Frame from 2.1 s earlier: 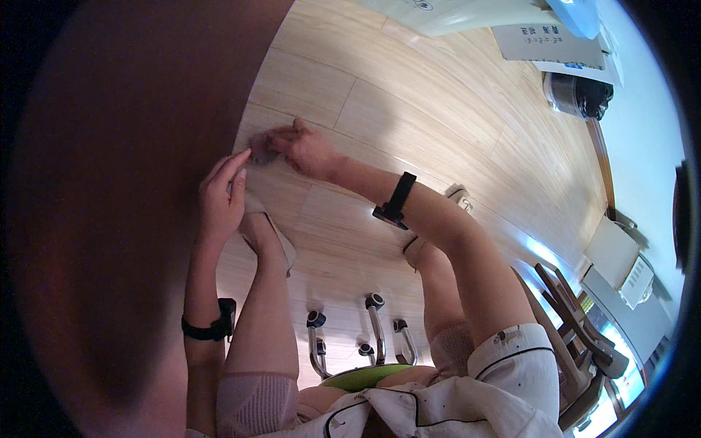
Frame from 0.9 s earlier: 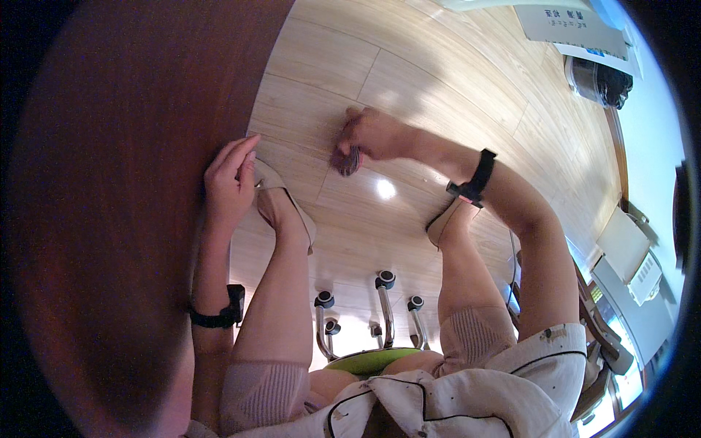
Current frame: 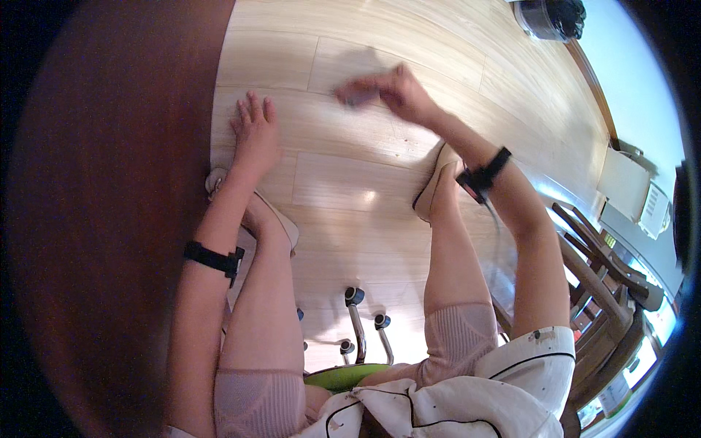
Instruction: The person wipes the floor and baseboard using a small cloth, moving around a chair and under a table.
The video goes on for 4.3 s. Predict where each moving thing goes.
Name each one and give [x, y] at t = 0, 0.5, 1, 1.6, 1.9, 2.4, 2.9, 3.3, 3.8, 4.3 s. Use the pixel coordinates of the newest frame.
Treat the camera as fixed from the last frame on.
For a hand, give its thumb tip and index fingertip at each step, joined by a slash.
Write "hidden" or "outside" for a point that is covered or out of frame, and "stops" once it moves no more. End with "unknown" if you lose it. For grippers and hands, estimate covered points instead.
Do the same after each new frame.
small pink and gray cloth: [357, 94] [322, 142] [415, 11] [414, 92] [429, 80] [477, 127] [374, 148] [493, 156] [423, 148] [511, 215]
left hand: [270, 141]/[263, 99] [259, 143]/[256, 106] [287, 163]/[292, 106] [283, 158]/[306, 105] [284, 159]/[307, 103] [282, 159]/[306, 101] [287, 145]/[311, 85] [286, 144]/[309, 81] [277, 148]/[297, 85] [271, 142]/[294, 80]
right hand: [382, 94]/[360, 87] [347, 147]/[327, 139] [418, 25]/[411, 11] [429, 114]/[425, 93] [435, 102]/[434, 83] [478, 144]/[480, 130] [386, 168]/[382, 152] [493, 170]/[498, 164] [425, 171]/[427, 150] [504, 217]/[511, 212]

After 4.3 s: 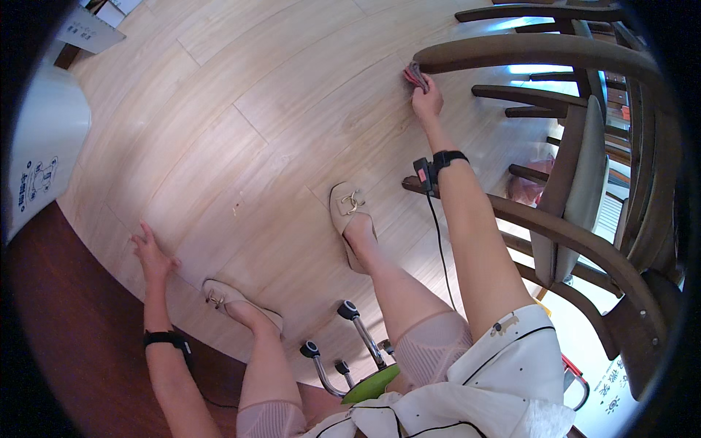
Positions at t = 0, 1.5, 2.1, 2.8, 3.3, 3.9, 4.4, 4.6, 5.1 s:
small pink and gray cloth: [415, 77] [423, 122] [273, 105] [228, 195] [321, 80] [350, 82] [204, 158] [272, 120] [185, 209]
left hand: [175, 263]/[138, 221] [196, 254]/[159, 221] [200, 265]/[162, 232] [199, 270]/[166, 237] [189, 260]/[154, 226] [187, 271]/[156, 237] [180, 247]/[147, 209] [181, 255]/[147, 218] [179, 252]/[146, 215]
right hand: [410, 88]/[413, 74] [415, 132]/[424, 122] [301, 114]/[294, 95] [245, 201]/[232, 193] [326, 98]/[324, 82] [350, 98]/[355, 84] [224, 164]/[214, 151] [290, 134]/[290, 119] [209, 211]/[195, 194]

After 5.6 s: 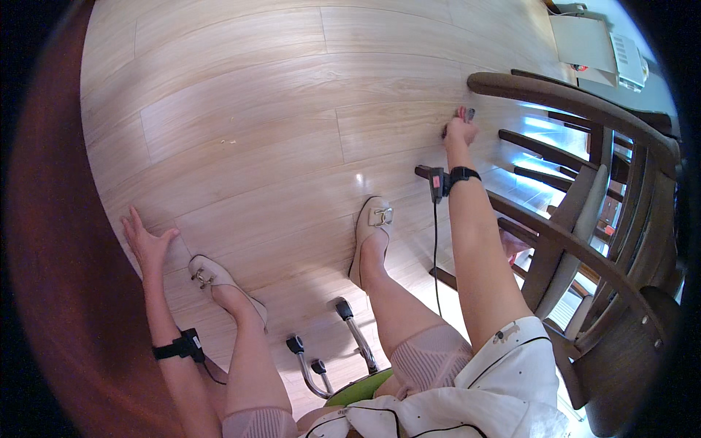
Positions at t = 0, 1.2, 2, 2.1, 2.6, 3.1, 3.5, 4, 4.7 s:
small pink and gray cloth: [463, 117] [257, 111] [237, 53] [174, 107] [341, 46] [178, 184] [354, 20] [138, 208] [133, 142]
left hand: [169, 233]/[129, 205] [171, 225]/[129, 201] [177, 241]/[143, 219] [178, 237]/[144, 215] [168, 253]/[148, 225] unknown
right hand: [454, 111]/[461, 114] [270, 133]/[264, 109] [252, 67]/[243, 47] [200, 110]/[185, 101] [335, 58]/[337, 42] [206, 173]/[185, 165] [347, 31]/[350, 21] [153, 189]/[137, 193] [151, 140]/[143, 136]

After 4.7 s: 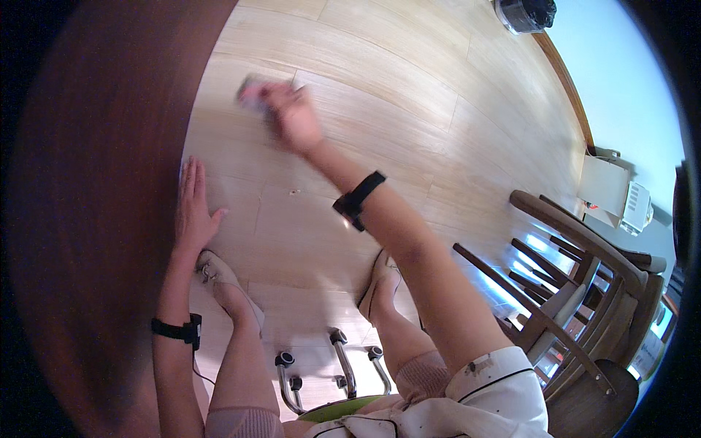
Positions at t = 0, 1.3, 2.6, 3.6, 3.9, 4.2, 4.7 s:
small pink and gray cloth: [256, 94] [231, 45] [240, 203] [247, 243] [322, 114] [287, 121] [414, 130]
left hand: [217, 210]/[200, 161] [224, 221]/[209, 166] [176, 246]/[179, 230] [149, 238]/[155, 226] [158, 245]/[165, 235] [170, 239]/[176, 225] [212, 245]/[209, 211]
right hand: [276, 107]/[270, 96] [239, 66]/[236, 48] [259, 207]/[246, 194] [262, 233]/[247, 232] [345, 122]/[335, 109] [309, 138]/[301, 126] [419, 147]/[421, 133]

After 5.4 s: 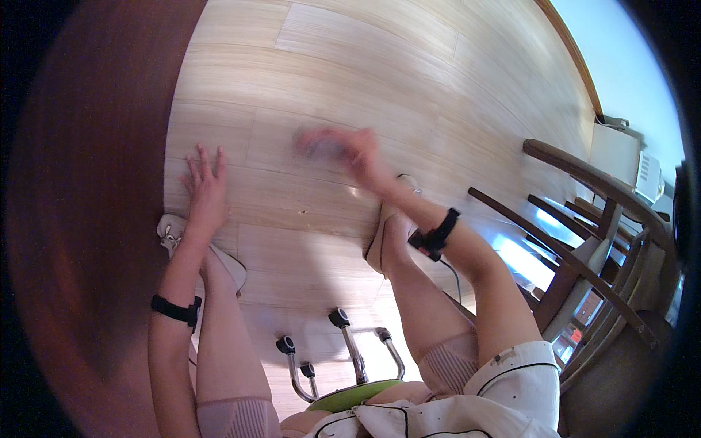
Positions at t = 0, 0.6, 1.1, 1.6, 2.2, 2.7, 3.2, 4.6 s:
small pink and gray cloth: [319, 145] [247, 141] [466, 98] [279, 186] [411, 102] [416, 123] [336, 152] [399, 88]
left hand: [214, 200]/[220, 149] [217, 193]/[218, 142] [225, 196]/[222, 140] [216, 190]/[214, 129] [202, 184]/[204, 124] [192, 188]/[196, 150] [216, 178]/[225, 161] [161, 219]/[170, 197]
right hand: [347, 156]/[333, 141] [269, 149]/[251, 142] [468, 109]/[473, 99] [305, 190]/[283, 183] [420, 120]/[419, 102] [428, 139]/[426, 122] [350, 172]/[345, 154] [398, 105]/[405, 89]

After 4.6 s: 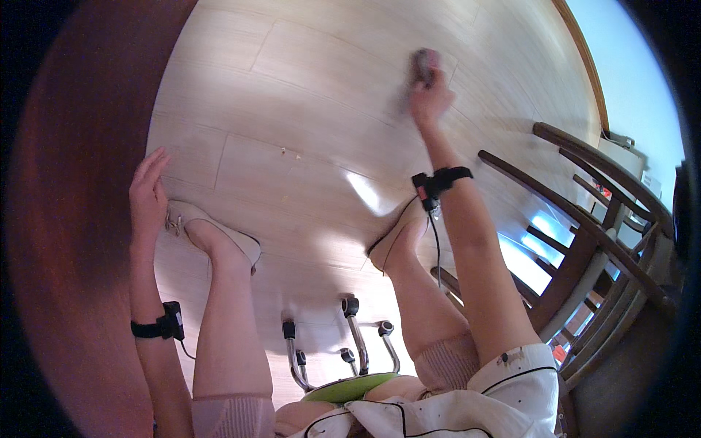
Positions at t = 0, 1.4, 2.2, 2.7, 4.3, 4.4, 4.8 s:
small pink and gray cloth: [425, 67] [267, 46] [169, 125] [234, 43] [222, 113] [239, 179] [308, 55]
left hand: [155, 179]/[167, 155] [148, 210]/[155, 189] [143, 219]/[148, 198] [143, 226]/[147, 204] [161, 198]/[171, 174] [167, 195]/[176, 171] [203, 196]/[200, 155]
right hand: [423, 84]/[432, 68] [286, 56]/[283, 45] [181, 137]/[169, 116] [248, 51]/[243, 38] [242, 111]/[232, 106] [247, 173]/[239, 168] [327, 66]/[320, 54]

